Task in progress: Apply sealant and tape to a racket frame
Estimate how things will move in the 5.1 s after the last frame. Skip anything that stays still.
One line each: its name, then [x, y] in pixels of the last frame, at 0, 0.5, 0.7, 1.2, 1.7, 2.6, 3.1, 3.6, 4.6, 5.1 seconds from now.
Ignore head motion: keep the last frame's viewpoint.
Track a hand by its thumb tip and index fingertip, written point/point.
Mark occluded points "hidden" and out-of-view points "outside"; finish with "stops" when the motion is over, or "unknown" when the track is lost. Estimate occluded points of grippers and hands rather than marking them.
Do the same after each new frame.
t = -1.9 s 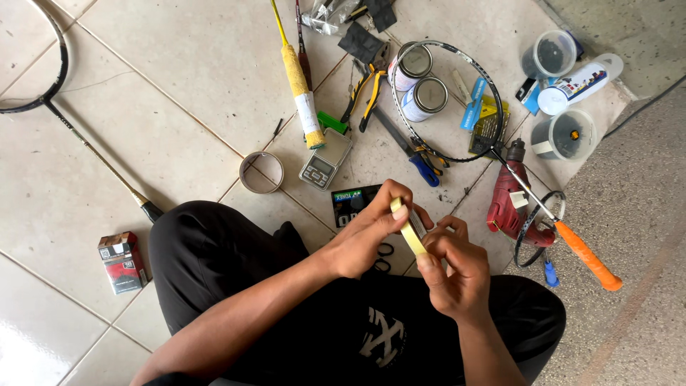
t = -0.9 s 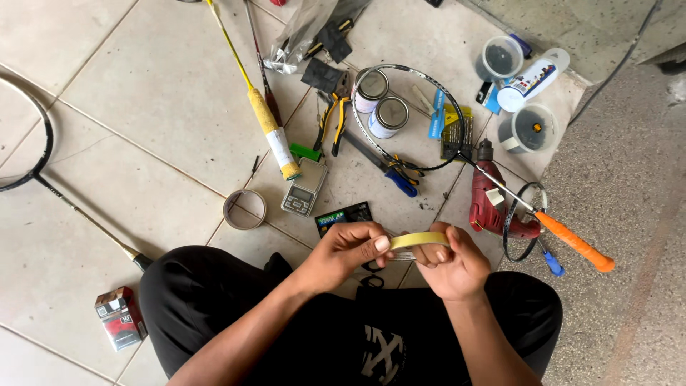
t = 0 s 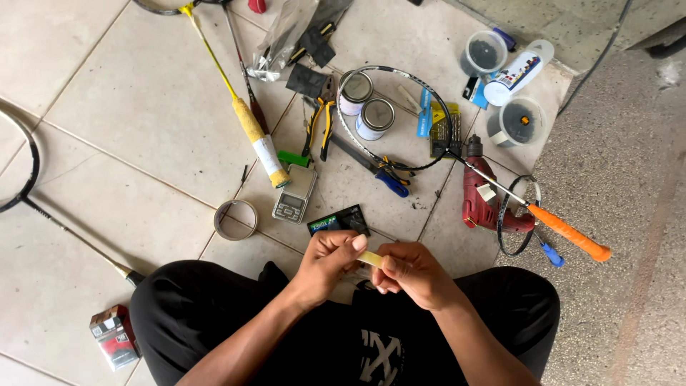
yellowish clear tape roll: [370, 261] [376, 262] [365, 260] [360, 262] [363, 267] [365, 269] [353, 272] [363, 275] [372, 267] [385, 268]
left hand: [365, 239]/[344, 269] [380, 247]/[359, 277] [366, 241]/[350, 274] [354, 236]/[328, 266] [365, 233]/[365, 282] [369, 234]/[364, 285] [341, 227]/[326, 273] [379, 253]/[374, 289] [379, 264]/[344, 274] [388, 257]/[377, 284]
right hand: [381, 260]/[375, 284] [377, 256]/[390, 286] [373, 257]/[382, 288] [384, 273]/[364, 290] [366, 261]/[385, 299] [370, 264]/[378, 294] [377, 285]/[352, 289] [364, 271]/[368, 292] [391, 273]/[387, 291] [391, 264]/[402, 285]

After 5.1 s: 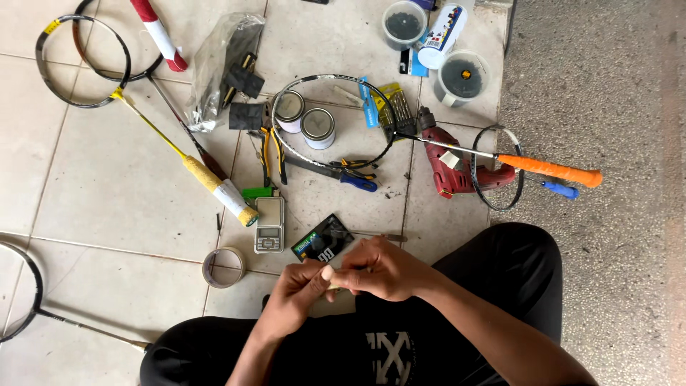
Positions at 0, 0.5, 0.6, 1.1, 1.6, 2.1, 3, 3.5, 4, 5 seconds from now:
yellowish clear tape roll: [333, 282] [314, 292] [312, 293] [309, 297] [266, 268] [249, 271] [262, 268] [268, 265] [276, 257] [273, 268]
left hand: [332, 271]/[335, 298] [328, 285]/[308, 304] [328, 284]/[307, 305] [322, 296]/[342, 308] [327, 294]/[328, 260] [322, 281]/[320, 253] [333, 282]/[325, 253] [332, 274]/[325, 250] [327, 285]/[321, 248] [289, 267]/[294, 249]
right hand: [333, 278]/[355, 293] [344, 286]/[328, 307] [345, 287]/[329, 306] [333, 297]/[348, 306] [326, 279]/[326, 264] [322, 273]/[320, 269] [335, 265]/[330, 263] [334, 256]/[326, 236] [353, 226]/[351, 234] [459, 151]/[455, 158]

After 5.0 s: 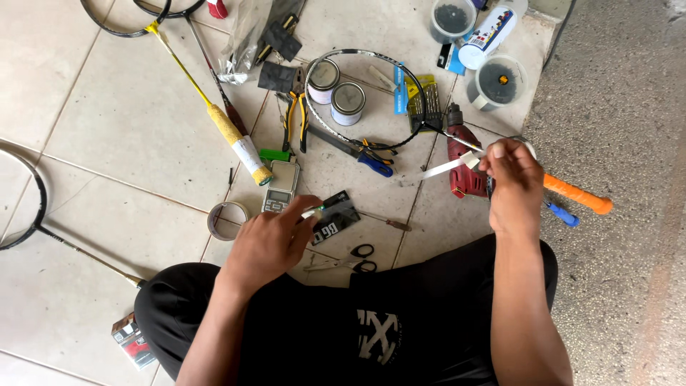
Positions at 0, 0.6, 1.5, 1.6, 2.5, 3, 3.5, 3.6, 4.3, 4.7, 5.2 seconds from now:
yellowish clear tape roll: [305, 214] [317, 209] [408, 244] [325, 197] [317, 171] stops
badminton racket with orange grip: [437, 131] [437, 131] [437, 131] [437, 131] [437, 131] [431, 132] [468, 149] [478, 159] [473, 325] [454, 319] [453, 326]
strip of clear tape: [445, 168] [412, 180] [438, 244] [465, 237] [453, 193] [447, 171] [456, 200] [458, 208] [490, 312] [401, 308] [375, 315]
left hand: [310, 224]/[317, 208] [329, 211]/[330, 210] [394, 238]/[387, 246] [334, 206]/[340, 201] [345, 160]/[339, 161] [319, 63]/[317, 55] [346, 77]/[348, 67] [358, 109]/[360, 105] [351, 272]/[351, 265] [339, 290]/[358, 277] [360, 333]/[363, 290]
right hand: [494, 146]/[489, 152] [496, 146]/[494, 147] [430, 252]/[437, 251] [482, 224]/[483, 222] [471, 175]/[466, 167] [455, 182]/[460, 147] [471, 185]/[471, 177] [500, 203]/[501, 195] [525, 308]/[464, 288] [416, 285]/[400, 286] [375, 291]/[383, 294]

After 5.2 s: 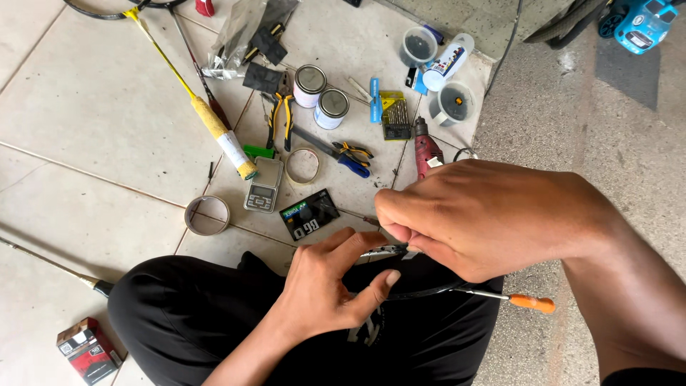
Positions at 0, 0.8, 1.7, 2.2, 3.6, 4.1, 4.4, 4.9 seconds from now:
strip of clear tape: [411, 253] [399, 263] [408, 263] [401, 275] [405, 296] [415, 222] [400, 241] [395, 274]
left hand: [393, 274]/[390, 242] [391, 278]/[384, 253] [396, 291]/[377, 286] [401, 298]/[397, 275] [375, 243]/[384, 233] [384, 264]/[388, 251] [382, 278]/[388, 265] [387, 291]/[396, 278]
right hand: [408, 235]/[417, 235] [401, 243]/[400, 241] [406, 234]/[386, 238] [385, 265]/[368, 258] [415, 374]/[409, 385] [469, 152]/[420, 151] [410, 158]/[377, 165] [379, 207]/[361, 222]

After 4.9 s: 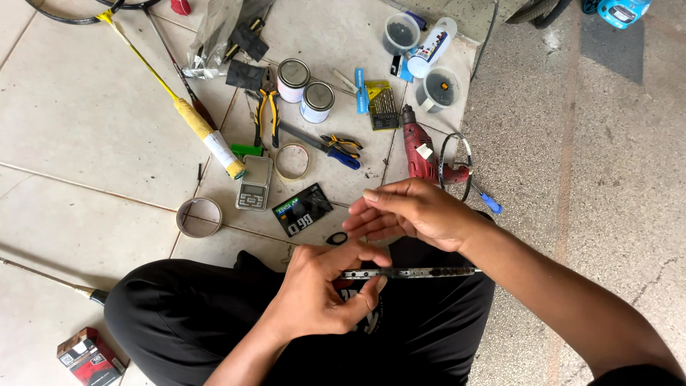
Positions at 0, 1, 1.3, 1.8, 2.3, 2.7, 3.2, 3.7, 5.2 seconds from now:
badminton racket with orange grip: [439, 272] [436, 264] [432, 267] [434, 262] [434, 262] [429, 253] [437, 252] [431, 255] [405, 251]
strip of clear tape: [386, 263] [370, 249] [389, 279] [385, 235] [391, 264] [384, 243] [382, 258] [395, 294] [376, 244]
left hand: [380, 280]/[387, 266] [365, 247]/[374, 238] [362, 247]/[371, 239] [370, 263]/[361, 251] [376, 279]/[382, 260] [367, 265]/[375, 245] [368, 263]/[377, 242] [362, 263]/[374, 250] [358, 245]/[376, 233]
right hand: [367, 198]/[351, 214] [362, 269]/[360, 252] [403, 339]/[400, 360] [430, 154]/[378, 169] [404, 179]/[379, 178] [389, 284]/[403, 233] [375, 260]/[371, 262] [404, 363]/[397, 376] [410, 246]/[400, 185]

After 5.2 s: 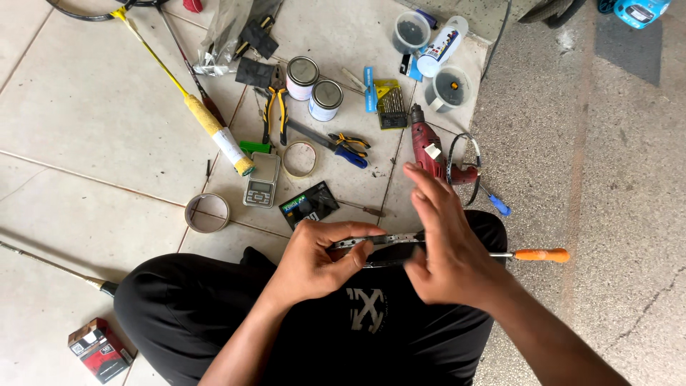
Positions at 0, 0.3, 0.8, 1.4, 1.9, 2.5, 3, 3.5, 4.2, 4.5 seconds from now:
badminton racket with orange grip: [413, 251] [418, 248] [406, 252] [439, 254] [398, 247] [382, 253] [429, 257] [427, 252] [361, 257] [409, 254]
strip of clear tape: [384, 242] [382, 241] [408, 273] [386, 246] [373, 249] [400, 279] [386, 248] [378, 249] [382, 277] [385, 249]
left hand: [366, 243]/[384, 232] [368, 240]/[385, 226] [364, 253]/[384, 242] [366, 265]/[390, 252] [362, 240]/[381, 229] [365, 249]/[381, 239] [368, 263]/[381, 246] [365, 250]/[382, 241] [364, 261]/[374, 245] [368, 271]/[361, 254]
right hand: [418, 246]/[410, 184] [385, 235]/[380, 252] [397, 244]/[395, 227] [378, 245]/[387, 252] [394, 227]/[387, 192] [393, 254]/[392, 246] [374, 236]/[380, 246] [410, 227]/[392, 191] [374, 258]/[374, 255] [371, 232]/[378, 243]

